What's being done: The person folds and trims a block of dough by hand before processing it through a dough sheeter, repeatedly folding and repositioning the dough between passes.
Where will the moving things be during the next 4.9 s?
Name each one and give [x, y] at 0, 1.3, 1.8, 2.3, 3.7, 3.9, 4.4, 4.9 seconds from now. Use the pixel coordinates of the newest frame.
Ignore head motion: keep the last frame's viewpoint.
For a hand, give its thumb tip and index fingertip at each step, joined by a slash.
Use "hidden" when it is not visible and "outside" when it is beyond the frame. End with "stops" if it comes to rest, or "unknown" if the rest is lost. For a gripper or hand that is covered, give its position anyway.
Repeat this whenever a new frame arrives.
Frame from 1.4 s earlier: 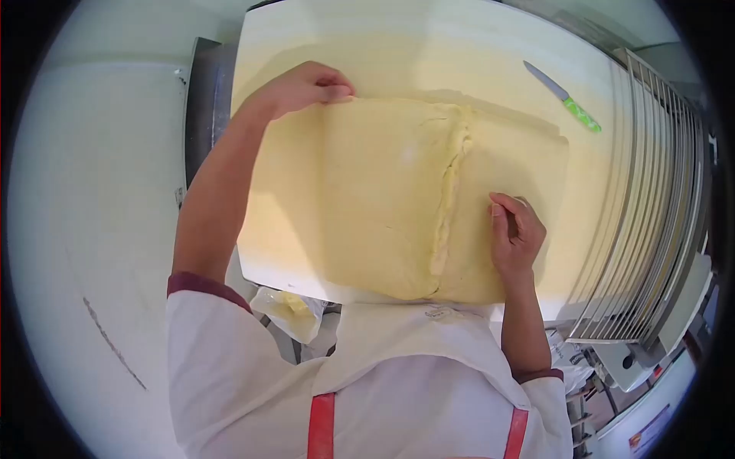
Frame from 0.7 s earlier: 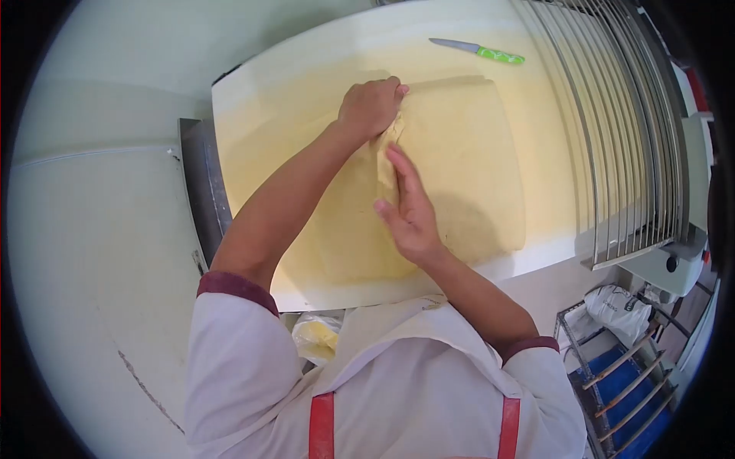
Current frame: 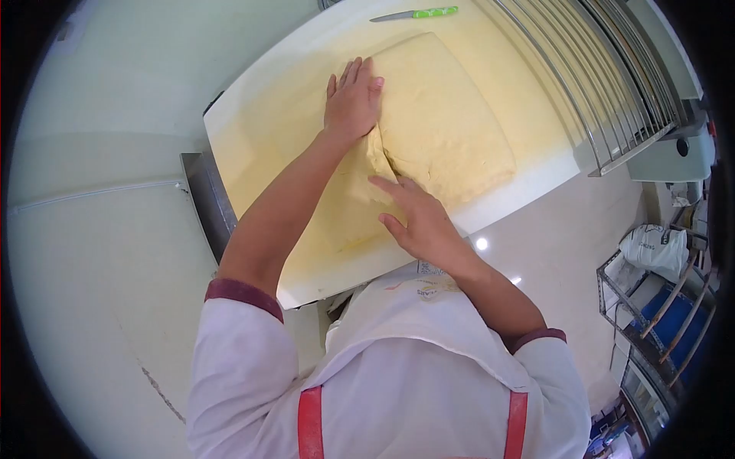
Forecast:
folded block of yellow dough: [385, 155] [381, 159] [375, 158] [373, 160] [373, 171] [368, 176] [362, 179] [362, 179]
left hand: [380, 81]/[366, 59] [362, 213]/[350, 179] [378, 207]/[367, 172] [405, 215]/[415, 214] [376, 236]/[383, 234] [366, 238]/[374, 238] [354, 243]/[362, 241] [347, 250]/[358, 249]
right hand: [387, 214]/[377, 179] [394, 238]/[391, 215] [410, 228]/[406, 214] [430, 218]/[431, 212] [392, 242]/[395, 228] [393, 236]/[398, 226] [376, 250]/[378, 242] [366, 242]/[370, 236]

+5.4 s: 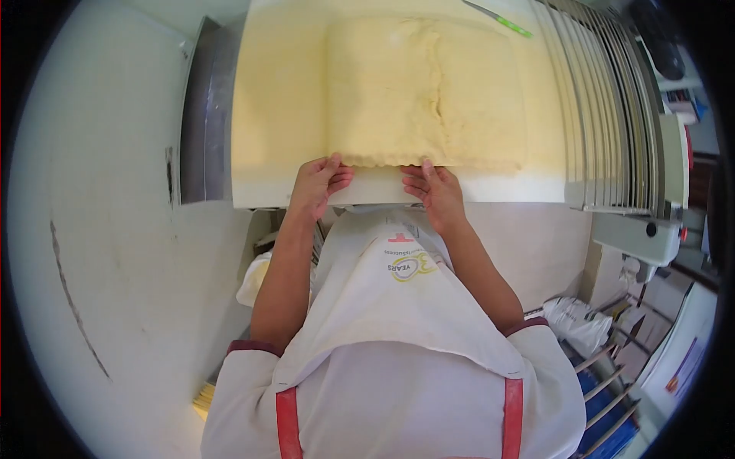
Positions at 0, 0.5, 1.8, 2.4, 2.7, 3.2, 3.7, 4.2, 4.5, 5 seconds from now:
green-handled knife: [498, 18] [498, 18] [498, 18] [498, 18] [498, 18] [498, 18] [498, 18] [498, 18] [512, 23] [520, 51]
left hand: [339, 154]/[345, 166] [389, 179]/[377, 170] [433, 96]/[430, 70] [430, 62]/[426, 51] [425, 39]/[424, 31] [335, 22]/[334, 12] [290, 64]/[282, 48] [419, 56]/[411, 26] [457, 72]/[441, 36] [526, 74]/[519, 44]
right hand: [422, 159]/[412, 170] [454, 164]/[464, 162] [445, 93]/[453, 91] [445, 69]/[453, 70] [440, 48]/[448, 52] [438, 29]/[446, 32] [431, 22]/[437, 24] [463, 1]/outside [516, 36]/[515, 25] [528, 54]/[526, 45]

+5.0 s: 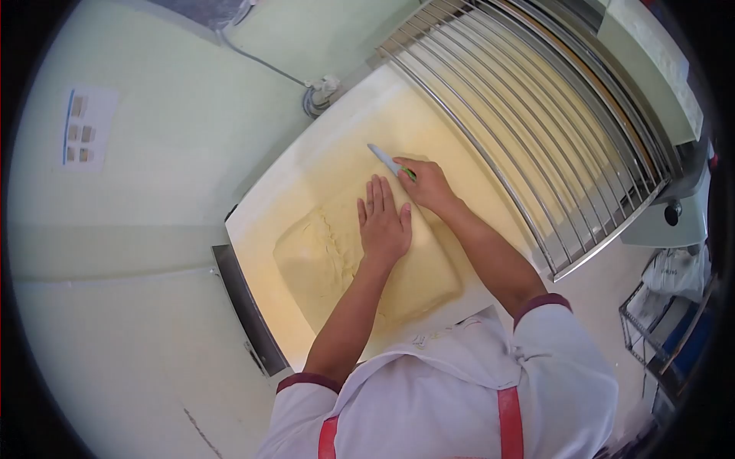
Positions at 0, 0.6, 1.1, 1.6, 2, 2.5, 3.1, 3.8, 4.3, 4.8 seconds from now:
green-handled knife: [399, 169] [464, 269] [462, 320] [282, 274] [288, 278] [330, 358] [515, 319] [589, 222] hidden hidden
left hand: [406, 206]/[382, 179] [405, 205]/[383, 179] [437, 307]/[447, 297] [268, 269]/[267, 263] [279, 274]/[277, 264] [323, 355]/[315, 345] [471, 320]/[465, 297] [302, 313]/[304, 312] [309, 319]/[312, 319] [323, 339]/[308, 329]
right hand: [402, 173]/[397, 160] [468, 277]/[464, 260] [466, 326]/[470, 296] [388, 336]/[392, 314] [370, 337]/[374, 315] [380, 349]/[372, 332] [529, 315]/[523, 327] [579, 248]/[582, 233] [669, 80]/[667, 78] unknown

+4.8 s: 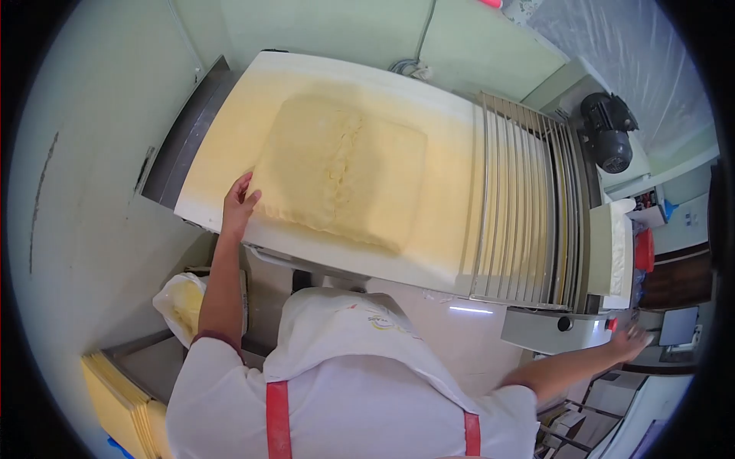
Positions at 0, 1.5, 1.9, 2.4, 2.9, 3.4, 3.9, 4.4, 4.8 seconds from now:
folded block of yellow dough: [342, 172] [342, 172] [342, 172] [339, 178] [342, 160] [391, 159] [401, 177] [404, 155] [393, 154]
left hand: [259, 191]/[252, 174] [305, 175]/[298, 142] [301, 161]/[296, 134] [298, 100]/[293, 112] [304, 105]/[299, 105] [409, 86]/[412, 80] [371, 98]/[362, 103] [392, 97]/[380, 85] [366, 100]/[363, 90]
right hand: [638, 338]/[636, 334] [506, 276]/[507, 274] [576, 303]/[584, 303] [418, 142]/[434, 145] [415, 132]/[420, 124] [415, 183]/[404, 184] [465, 136]/[475, 141] [449, 118]/[462, 111] [384, 94]/[404, 77]

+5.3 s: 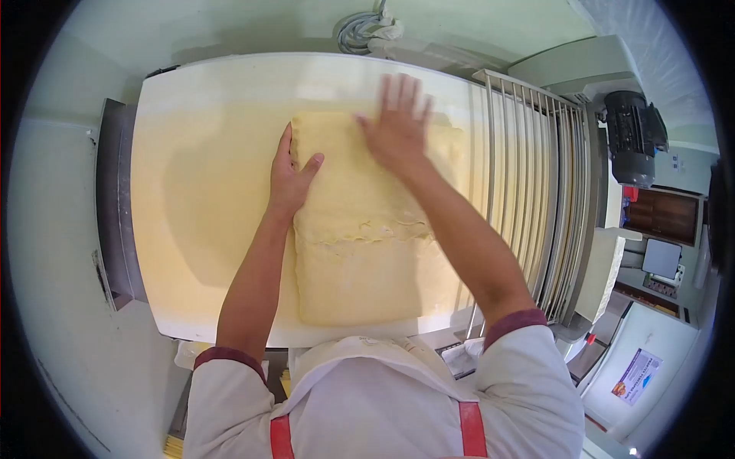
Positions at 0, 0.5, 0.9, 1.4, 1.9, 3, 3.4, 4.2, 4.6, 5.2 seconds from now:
folded block of yellow dough: [370, 220] [374, 222] [379, 219] [385, 230] [386, 243] [368, 261] [368, 258] [370, 235] [386, 234] [412, 231]
left hand: [319, 153]/[299, 123] [320, 153]/[299, 122] [321, 151]/[301, 121] [306, 286]/[295, 274] [344, 317]/[328, 293] [334, 316]/[316, 292] [319, 320]/[321, 307] [404, 231]/[401, 186] [375, 210]/[365, 171] [462, 217]/[467, 183]

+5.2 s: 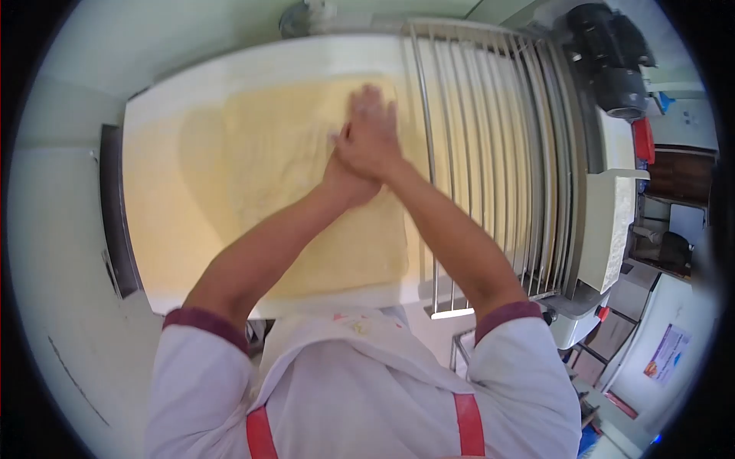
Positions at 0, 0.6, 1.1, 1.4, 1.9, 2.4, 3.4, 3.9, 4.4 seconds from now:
folded block of yellow dough: [319, 184] [313, 201] [299, 210] [285, 212] [301, 239] [409, 260] [536, 353] hidden hidden
left hand: [386, 166]/[385, 129] [397, 196]/[393, 156] [365, 223]/[354, 181] [338, 218]/[325, 175] [303, 229]/[277, 184] [412, 250]/[399, 219] [545, 344]/[541, 339] [557, 341]/[558, 333] [558, 342]/[560, 334]
right hand: [332, 134]/[358, 92] [337, 175]/[351, 130] [299, 213]/[305, 165] [274, 205]/[283, 156] [274, 239]/[282, 192] [632, 317]/[641, 305] [610, 271]/[600, 273] [607, 280]/[598, 280] [597, 325]/[604, 327]

